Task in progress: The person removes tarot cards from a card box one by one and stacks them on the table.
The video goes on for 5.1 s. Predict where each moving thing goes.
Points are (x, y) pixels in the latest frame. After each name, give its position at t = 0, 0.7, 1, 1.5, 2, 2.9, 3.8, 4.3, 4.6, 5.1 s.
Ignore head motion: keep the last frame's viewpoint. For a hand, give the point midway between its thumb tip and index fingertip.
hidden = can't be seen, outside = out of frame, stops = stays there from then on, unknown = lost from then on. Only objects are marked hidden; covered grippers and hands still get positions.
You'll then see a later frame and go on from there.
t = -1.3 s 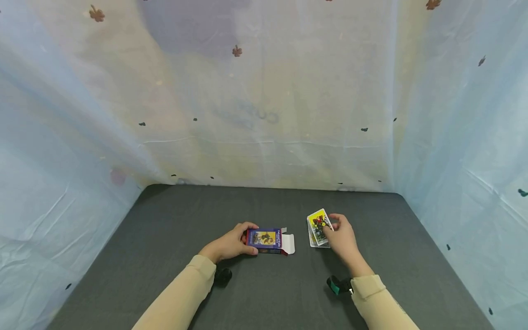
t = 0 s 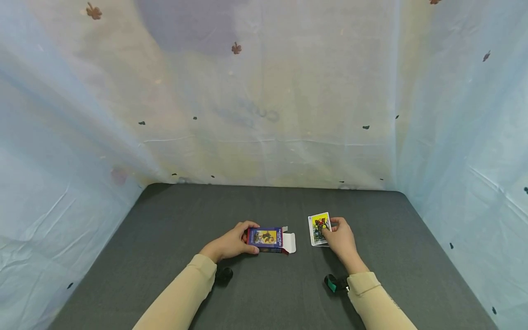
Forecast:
right hand: (325, 225) (325, 227) (325, 228) (326, 230) (325, 230) (324, 230) (325, 230) (312, 222) (290, 229) (282, 238)

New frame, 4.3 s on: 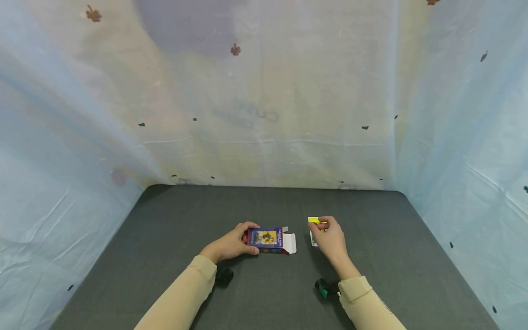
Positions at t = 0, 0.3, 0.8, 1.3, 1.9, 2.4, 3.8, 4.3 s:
right hand: (312, 223) (290, 229) (282, 238) (282, 242) (281, 243) (282, 243) (295, 232) (298, 232)

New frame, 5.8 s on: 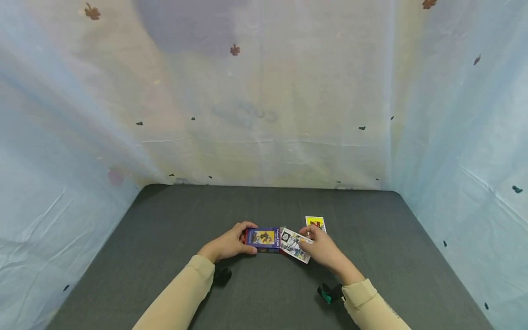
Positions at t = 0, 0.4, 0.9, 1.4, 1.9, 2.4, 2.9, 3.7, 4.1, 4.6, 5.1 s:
white tarot card with horseman and black flag: (296, 245) (307, 235) (323, 225) (320, 225) (320, 226) (321, 227) (320, 229) stops
right hand: (297, 240) (310, 231) (326, 224) (323, 224) (325, 225) (326, 226) (324, 228) stops

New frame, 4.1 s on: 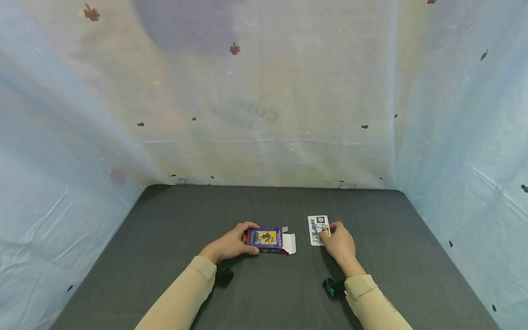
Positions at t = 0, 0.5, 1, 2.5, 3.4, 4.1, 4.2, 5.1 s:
yellow Fool tarot card: hidden hidden hidden hidden hidden (288, 239) (290, 240) (298, 247)
right hand: (324, 231) (325, 232) (325, 232) (280, 239) (283, 239) (293, 235) (295, 234) (295, 242)

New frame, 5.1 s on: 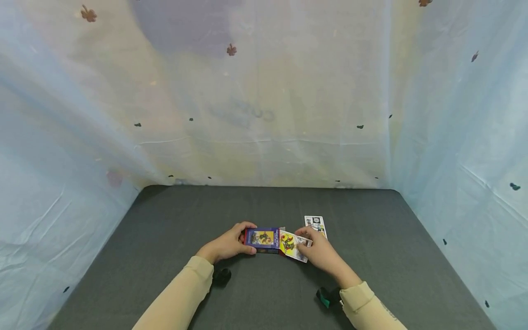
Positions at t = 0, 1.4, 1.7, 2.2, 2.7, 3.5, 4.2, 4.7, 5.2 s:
yellow Fool tarot card: (295, 246) (320, 225) (319, 224) (319, 227) stops
right hand: (292, 241) (324, 225) (323, 224) (323, 227) (321, 230) (320, 231) (321, 231) (326, 226) (306, 220)

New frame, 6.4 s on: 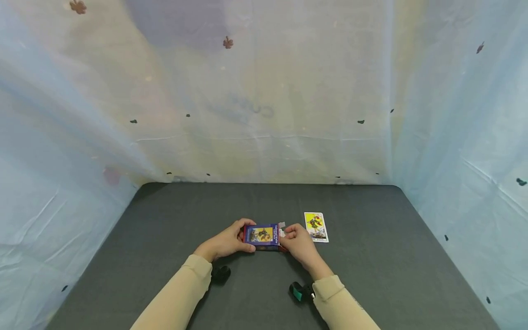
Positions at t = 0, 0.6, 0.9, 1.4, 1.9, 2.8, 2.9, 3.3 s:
Wheel of Fortune tarot card: hidden hidden hidden hidden (282, 235) (290, 239) stops
right hand: (278, 237) (278, 238) (278, 238) (278, 238) (283, 234) (290, 233) (290, 235) (291, 238)

